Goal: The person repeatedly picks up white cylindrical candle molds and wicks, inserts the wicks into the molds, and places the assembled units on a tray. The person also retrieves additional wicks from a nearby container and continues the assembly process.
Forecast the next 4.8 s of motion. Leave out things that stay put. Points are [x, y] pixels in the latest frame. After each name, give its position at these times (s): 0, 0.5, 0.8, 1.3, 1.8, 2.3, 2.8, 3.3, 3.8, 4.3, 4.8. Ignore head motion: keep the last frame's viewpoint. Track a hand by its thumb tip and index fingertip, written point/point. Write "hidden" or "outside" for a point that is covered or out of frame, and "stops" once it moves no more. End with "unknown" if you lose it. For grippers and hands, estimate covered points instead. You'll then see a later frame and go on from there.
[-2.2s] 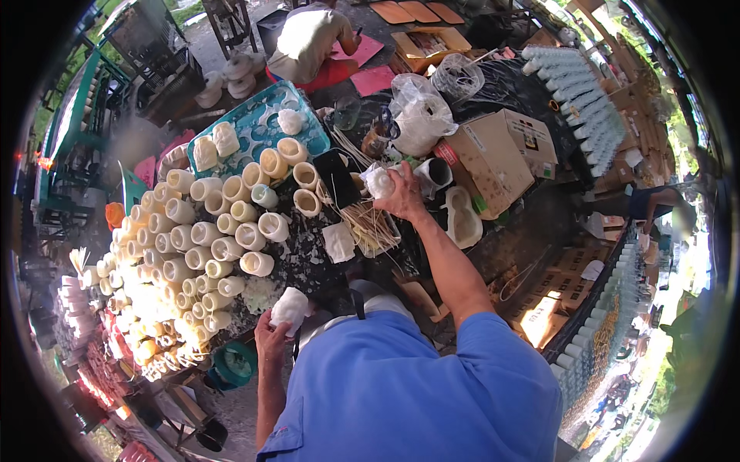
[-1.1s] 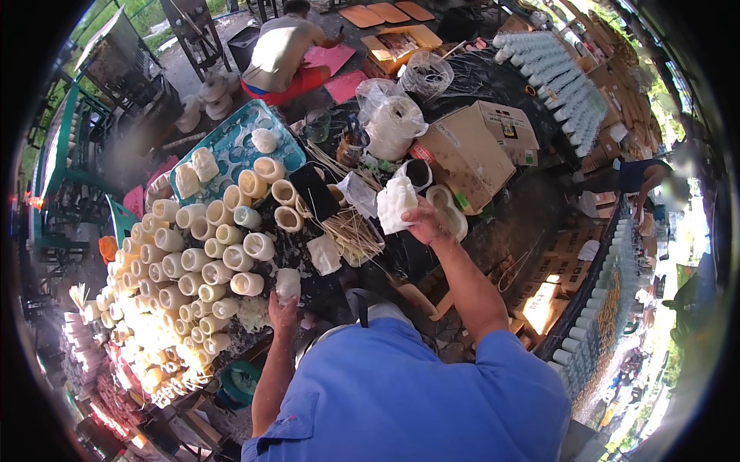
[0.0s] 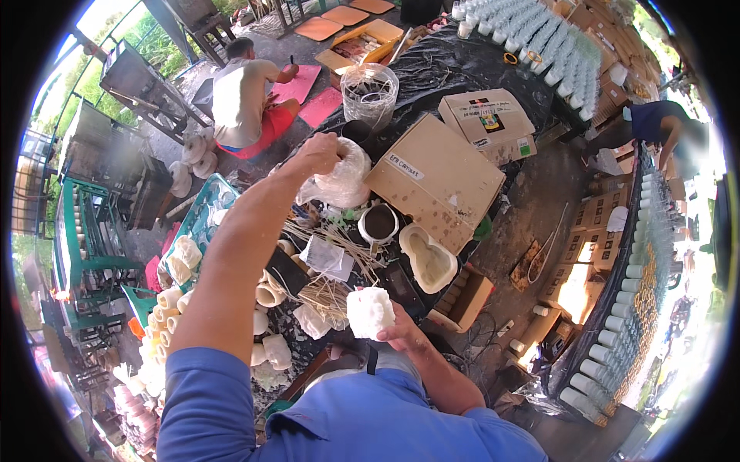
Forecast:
white wax candle figurine: [370, 312] [380, 304] [375, 302] [327, 173] [332, 180] stops
white flexible candle mold: [277, 351] [277, 351] [277, 351] [277, 351] [277, 351] [277, 351] [277, 351] [277, 351] [286, 350] [293, 351] [295, 355]
string spool in plastic bag: [340, 176] [309, 141] [333, 127] stops
can holding scissors: [303, 218] [303, 218] [303, 218] [303, 218] [303, 218] [295, 164] [305, 157] [294, 166] stops
left hand: [336, 162]/[330, 152] [302, 116]/[297, 116] [327, 111]/[328, 107] [290, 102]/[273, 82] [237, 338]/[221, 323] [273, 390]/[257, 379] [286, 403]/[273, 394] [299, 364]/[283, 365] [302, 356]/[291, 345] [295, 358]/[292, 345] [297, 362]/[295, 355]
right hand: [379, 336]/[360, 291] [388, 334]/[371, 282] [384, 333]/[366, 280] [317, 179]/[315, 171] [332, 208]/[328, 168] [289, 174]/[301, 143] [309, 167]/[328, 132] [303, 354]/[292, 339] [294, 356]/[288, 344] [302, 347]/[301, 338] [309, 349]/[307, 345]

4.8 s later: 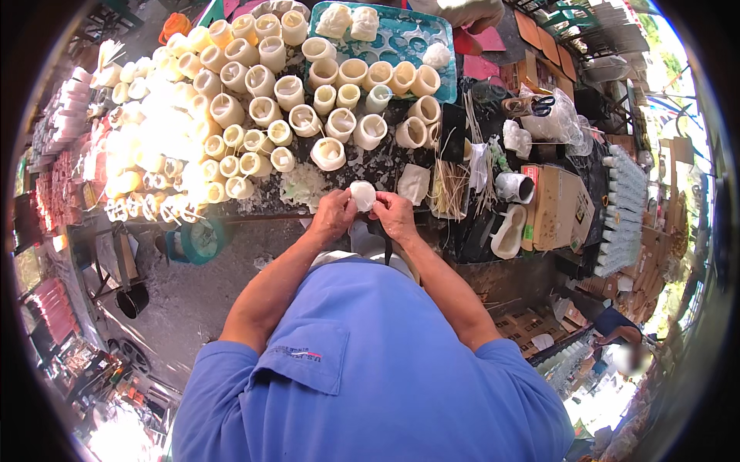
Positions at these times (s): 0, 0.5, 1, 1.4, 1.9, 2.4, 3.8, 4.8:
white flexible candle mold: [362, 195] [362, 194] [363, 194] [361, 195] [360, 195] [357, 190] [347, 190] [358, 183]
left hand: [353, 202]/[353, 195] [349, 200]/[352, 199] [353, 196]/[354, 189] [347, 196]/[343, 200] [341, 192]/[337, 197] [329, 174]/[344, 180] [325, 185]/[338, 173] [314, 143]/[343, 142]
right hand: [374, 202]/[371, 197] [375, 198]/[374, 197] [375, 191]/[373, 195] [376, 193]/[376, 191] [375, 196]/[375, 197] [379, 200]/[369, 192] [375, 181]/[368, 169] [397, 162]/[380, 155]

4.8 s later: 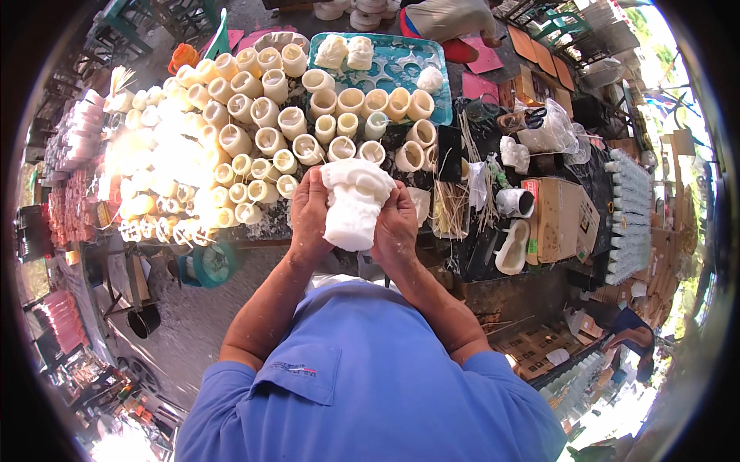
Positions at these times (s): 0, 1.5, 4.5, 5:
white flexible candle mold: [355, 206] [326, 222] [386, 55] [386, 55]
white flexible candle mold: [420, 204] [420, 204] [420, 204] [389, 216]
left hand: [313, 169]/[340, 168] [327, 218]/[330, 202] [358, 248]/[352, 242] [372, 224]/[372, 221]
right hand: [393, 184]/[376, 179] [479, 146]/[503, 136] [386, 126]/[395, 118] [392, 226]/[388, 191]

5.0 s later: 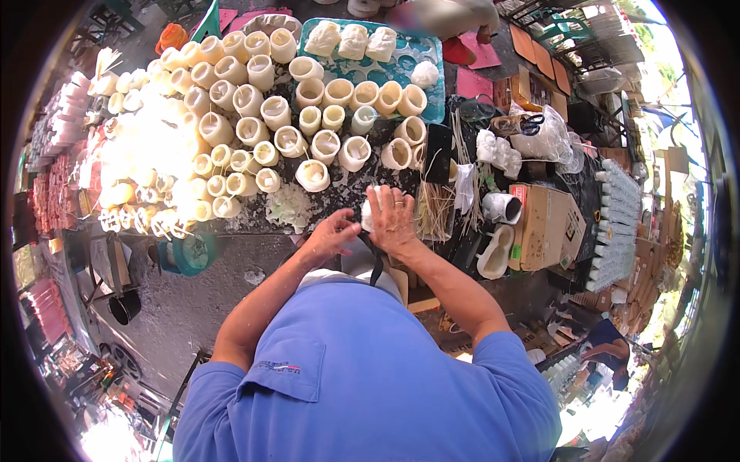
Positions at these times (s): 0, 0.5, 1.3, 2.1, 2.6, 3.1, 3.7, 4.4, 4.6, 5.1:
white flexible candle mold: [371, 215] [347, 211] [346, 215] [343, 221] [342, 219] [341, 218] [337, 216] [339, 216] [339, 215] [350, 220]
left hand: [353, 223]/[353, 218] [338, 205]/[336, 196] [334, 228]/[335, 204] [335, 224]/[336, 207] [336, 226]/[335, 205] [330, 223]/[331, 215] [327, 219]/[328, 216] [318, 215]/[316, 218] [320, 213]/[320, 215] [335, 210]/[339, 207]
right hand: [374, 225]/[372, 189] [351, 229]/[358, 204] [356, 210]/[360, 207] [355, 225]/[354, 221] [353, 220]/[352, 217] [355, 216]/[352, 211] [346, 212]/[345, 210] [354, 210]/[353, 208] [354, 211]/[350, 210] [372, 210]/[358, 207]

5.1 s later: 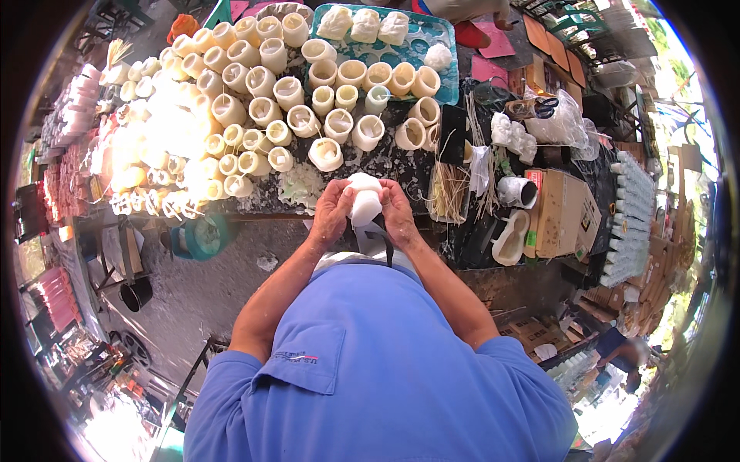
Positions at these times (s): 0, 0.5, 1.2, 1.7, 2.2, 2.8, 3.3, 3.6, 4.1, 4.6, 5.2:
white flexible candle mold: [363, 199] [367, 192] [359, 190] [271, 146] [314, 197] [367, 206] [380, 206] [367, 209] [400, 184] [372, 183] [424, 27]
white wax candle figurine: hidden hidden hidden [378, 223] [532, 137] [533, 144] stops
left hand: [348, 189]/[352, 187] [339, 169]/[346, 174] [328, 161]/[340, 166] [244, 131]/[257, 133] [286, 170]/[302, 175] [354, 166]/[357, 178] [358, 198]/[373, 192] [351, 202]/[361, 196] [381, 192]/[378, 188] [374, 195]/[382, 177] [296, 213]/[288, 198]
right hand: [385, 189]/[372, 187] [390, 173]/[372, 174] [383, 161]/[348, 167] [392, 241]/[360, 206] [520, 140]/[539, 135] [383, 203]/[374, 180] [396, 197]/[389, 179] [388, 203]/[374, 180] [398, 175]/[408, 170] [399, 178]/[390, 177] [417, 19]/[431, 21]

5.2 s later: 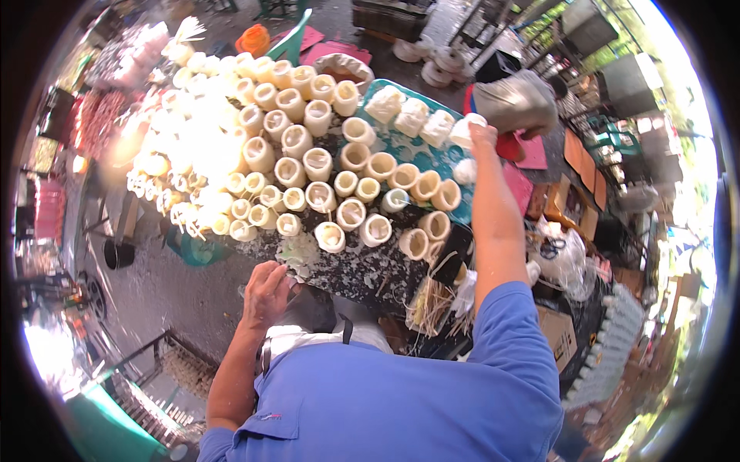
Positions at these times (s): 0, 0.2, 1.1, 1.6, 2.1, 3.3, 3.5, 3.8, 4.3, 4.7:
white flexible candle mold: hidden hidden hidden hidden [203, 243] [202, 272] [202, 272] [204, 271] [202, 272] [181, 291]
white flexible candle mold: hidden hidden hidden hidden hidden hidden hidden [217, 250] [216, 249] [211, 269]
left hand: [286, 281]/[283, 266] [244, 295]/[239, 285] [202, 272]/[203, 272] [206, 270]/[206, 269] [199, 248]/[209, 249] [201, 270]/[207, 271] [199, 270]/[206, 272] [203, 268]/[208, 272] [202, 271]/[206, 273] [182, 295]/[185, 293]
right hand: [464, 121]/[476, 125] [461, 137]/[472, 133] [210, 276]/[212, 264] [223, 238]/[219, 233] [201, 240]/[211, 237] [236, 254]/[237, 245] [232, 259]/[232, 245] [218, 256]/[219, 242] [217, 257]/[219, 241] [208, 276]/[216, 265]

